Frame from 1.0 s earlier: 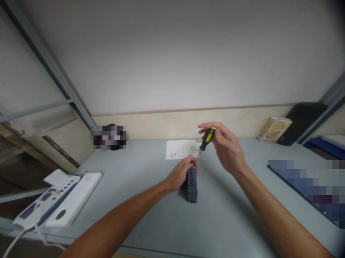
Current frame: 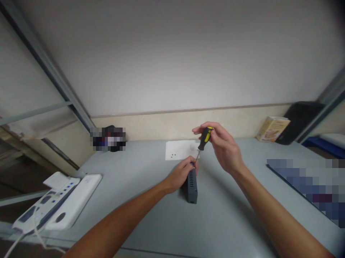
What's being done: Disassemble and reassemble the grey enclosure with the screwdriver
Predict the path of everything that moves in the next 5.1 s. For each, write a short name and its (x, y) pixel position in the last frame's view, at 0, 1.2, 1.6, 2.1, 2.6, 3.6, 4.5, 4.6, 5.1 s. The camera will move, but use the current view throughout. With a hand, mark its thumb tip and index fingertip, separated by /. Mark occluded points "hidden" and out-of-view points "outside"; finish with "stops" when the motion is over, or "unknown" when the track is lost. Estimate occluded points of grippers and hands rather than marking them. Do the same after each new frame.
black and yellow screwdriver: (203, 141) (204, 142) (204, 143) (203, 141) (207, 138) (211, 137) (213, 136) (213, 136) (215, 139)
left hand: (194, 167)/(197, 168) (195, 167)/(196, 168) (194, 166)/(195, 168) (192, 166)/(197, 168) (195, 164)/(197, 169) (198, 162)/(197, 166) (176, 153)/(178, 152) (175, 152)/(177, 152) (172, 152)/(174, 150)
right hand: (211, 130)/(203, 128) (209, 132)/(203, 130) (204, 135)/(203, 130) (205, 136)/(205, 124) (209, 132)/(210, 122) (214, 129)/(218, 119) stops

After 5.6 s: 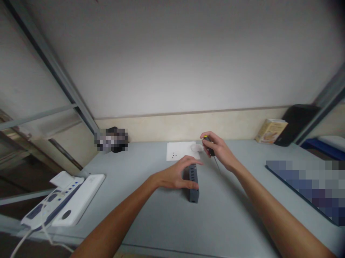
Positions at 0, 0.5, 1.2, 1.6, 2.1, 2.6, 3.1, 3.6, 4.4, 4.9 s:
black and yellow screwdriver: (211, 151) (212, 151) (206, 153) (204, 156) (204, 156) (206, 161) (212, 159) (226, 155) (233, 158) (203, 153)
grey enclosure base with green circuit board: (192, 183) (195, 183) (197, 169) (199, 170) (205, 172) (205, 180) (210, 182) (216, 192) (197, 193) (191, 190)
grey enclosure cover: (194, 183) (199, 183) (198, 168) (200, 168) (206, 172) (206, 180) (211, 178) (217, 172) (221, 174) (220, 178)
left hand: (198, 187)/(204, 165) (203, 207)/(208, 173) (198, 171)/(193, 159) (195, 167)/(189, 159) (199, 173)/(194, 155) (194, 167)/(192, 162) (210, 194)/(211, 184) (213, 209)/(212, 195) (194, 186)/(189, 185) (191, 172)/(189, 173)
right hand: (203, 141)/(202, 138) (203, 140)/(202, 139) (195, 155)/(197, 157) (194, 160)/(190, 157) (196, 157)/(191, 159) (195, 165)/(193, 167) (201, 161)/(207, 167) (215, 161)/(214, 160) (226, 166)/(227, 162) (199, 150)/(205, 140)

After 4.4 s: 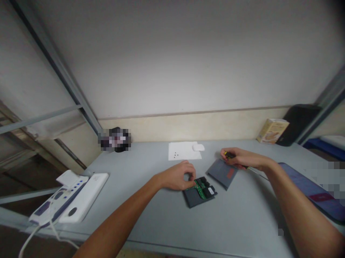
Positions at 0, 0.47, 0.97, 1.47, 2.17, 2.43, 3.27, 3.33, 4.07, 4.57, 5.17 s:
black and yellow screwdriver: (234, 158) (204, 152) (198, 154) (197, 153) (197, 154) (197, 153) (191, 156) stops
grey enclosure base with green circuit board: (199, 192) (193, 189) (193, 188) (195, 186) stops
left hand: (196, 185)/(191, 184) (193, 171)/(191, 172) (185, 170)/(191, 174) (184, 169)/(188, 175) stops
right hand: (227, 165)/(228, 161) (201, 149)/(207, 140) (193, 151)/(199, 143) (192, 151)/(198, 143) (191, 151)/(197, 144) (191, 151)/(197, 144) (190, 148)/(183, 142) (191, 148)/(184, 143) (193, 146)/(189, 148) stops

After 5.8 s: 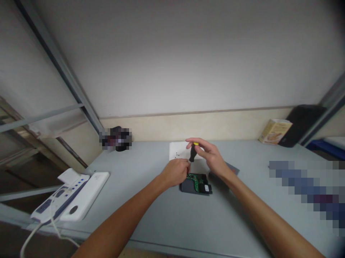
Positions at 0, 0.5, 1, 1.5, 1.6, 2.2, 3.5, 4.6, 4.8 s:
right hand: (194, 146)/(187, 145) (195, 147)/(190, 147) (196, 146)/(192, 149) (194, 148)/(191, 150) (195, 146)/(190, 148) (196, 145)/(192, 149) (193, 148)/(191, 147) (191, 151)/(189, 142) (193, 149)/(190, 141)

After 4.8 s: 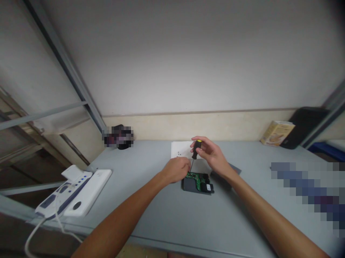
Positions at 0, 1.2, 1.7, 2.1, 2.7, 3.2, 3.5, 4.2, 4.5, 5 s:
black and yellow screwdriver: (195, 154) (207, 143) (212, 145) (217, 145) (219, 144) (220, 145) (219, 145) (216, 148) (215, 149) (214, 149)
grey enclosure base with green circuit board: (197, 183) (197, 182) (197, 182) (197, 182) (197, 182) (198, 183) (198, 177) stops
tiny dark screw: hidden (189, 159) (191, 152) (195, 150) stops
left hand: (186, 165)/(189, 172) (189, 159)/(190, 160) (191, 153)/(191, 154) (194, 151)/(194, 151) (196, 152)/(195, 152) (207, 195)/(208, 175) (206, 187)/(207, 173) (204, 183)/(205, 170) stops
right hand: (195, 148)/(193, 140) (211, 137)/(213, 131) (215, 140)/(217, 134) (219, 139)/(221, 134) (222, 139)/(223, 134) (222, 138)/(223, 132) (222, 138)/(223, 132) (217, 141)/(218, 135) (216, 141)/(217, 135) (213, 142)/(214, 136)

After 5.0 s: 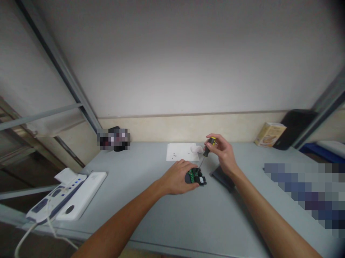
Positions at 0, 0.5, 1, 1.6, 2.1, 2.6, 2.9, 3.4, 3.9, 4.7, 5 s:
black and yellow screwdriver: (207, 151) (206, 152) (205, 153) (203, 154) (204, 155) (204, 154) (203, 154) (201, 156) (205, 155) stops
left hand: (199, 186)/(200, 170) (200, 186)/(200, 171) (199, 186)/(200, 170) (199, 186)/(199, 171) (199, 186)/(195, 176) stops
right hand: (206, 144)/(208, 138) (206, 144)/(207, 139) (205, 145)/(206, 141) (201, 147)/(203, 142) (205, 145)/(203, 145) (207, 144)/(203, 144) (204, 144)/(202, 145) (200, 145)/(199, 146) (206, 144)/(204, 146) (212, 142)/(206, 145) (211, 142)/(206, 142)

